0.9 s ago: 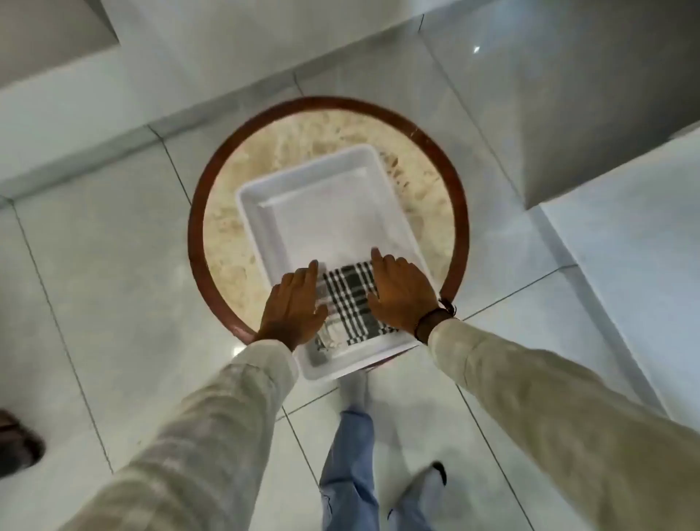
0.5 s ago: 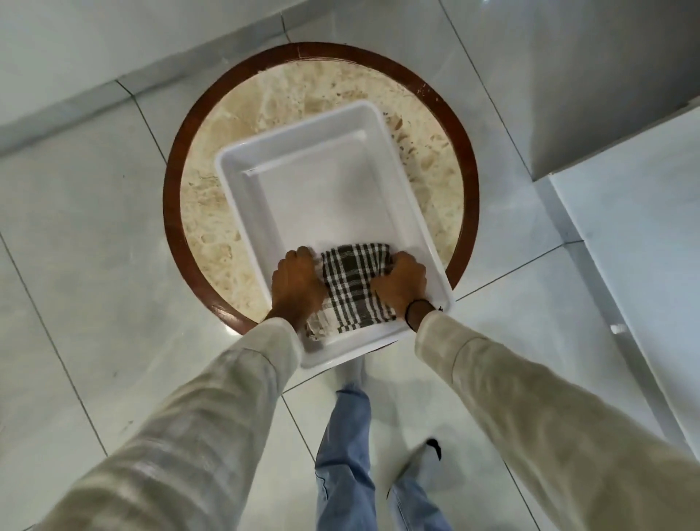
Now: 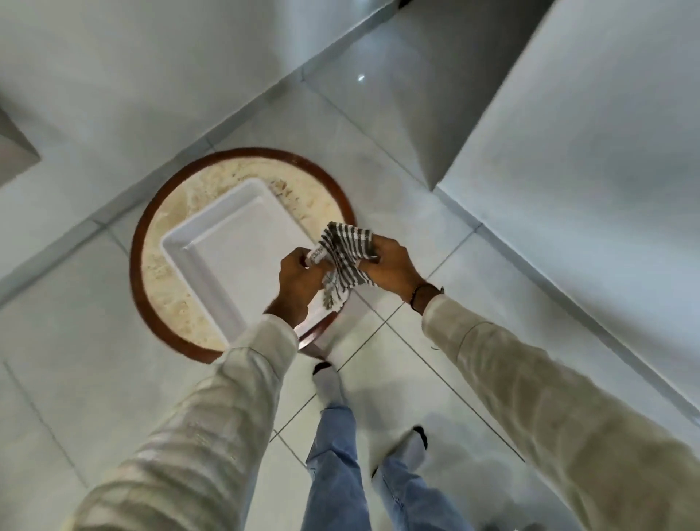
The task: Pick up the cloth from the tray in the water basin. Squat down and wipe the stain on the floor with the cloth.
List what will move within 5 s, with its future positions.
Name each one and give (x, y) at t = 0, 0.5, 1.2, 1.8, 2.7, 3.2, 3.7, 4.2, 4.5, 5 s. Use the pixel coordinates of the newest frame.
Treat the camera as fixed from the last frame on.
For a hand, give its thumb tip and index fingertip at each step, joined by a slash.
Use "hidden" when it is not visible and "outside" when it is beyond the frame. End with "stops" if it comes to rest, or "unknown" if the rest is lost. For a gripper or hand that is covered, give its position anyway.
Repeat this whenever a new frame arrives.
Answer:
black and white checkered cloth: (343, 259) (541, 338) (482, 346) (476, 350) (459, 354) (450, 352) (449, 351) (462, 371) (467, 350) (438, 361)
left hand: (329, 270)/(320, 268) (528, 293)/(543, 317) (430, 330)/(434, 314) (421, 331)/(426, 316) (422, 331)/(426, 315) (421, 331)/(426, 315) (421, 332)/(426, 315) (420, 330)/(425, 314) (421, 332)/(425, 316) (433, 341)/(432, 339)
right hand: (362, 266)/(358, 250) (546, 350)/(546, 324) (482, 361)/(482, 347) (459, 343)/(473, 334) (441, 358)/(448, 341) (433, 358)/(438, 340) (433, 356)/(437, 340) (452, 360)/(463, 353) (454, 350)/(459, 337) (449, 354)/(444, 356)

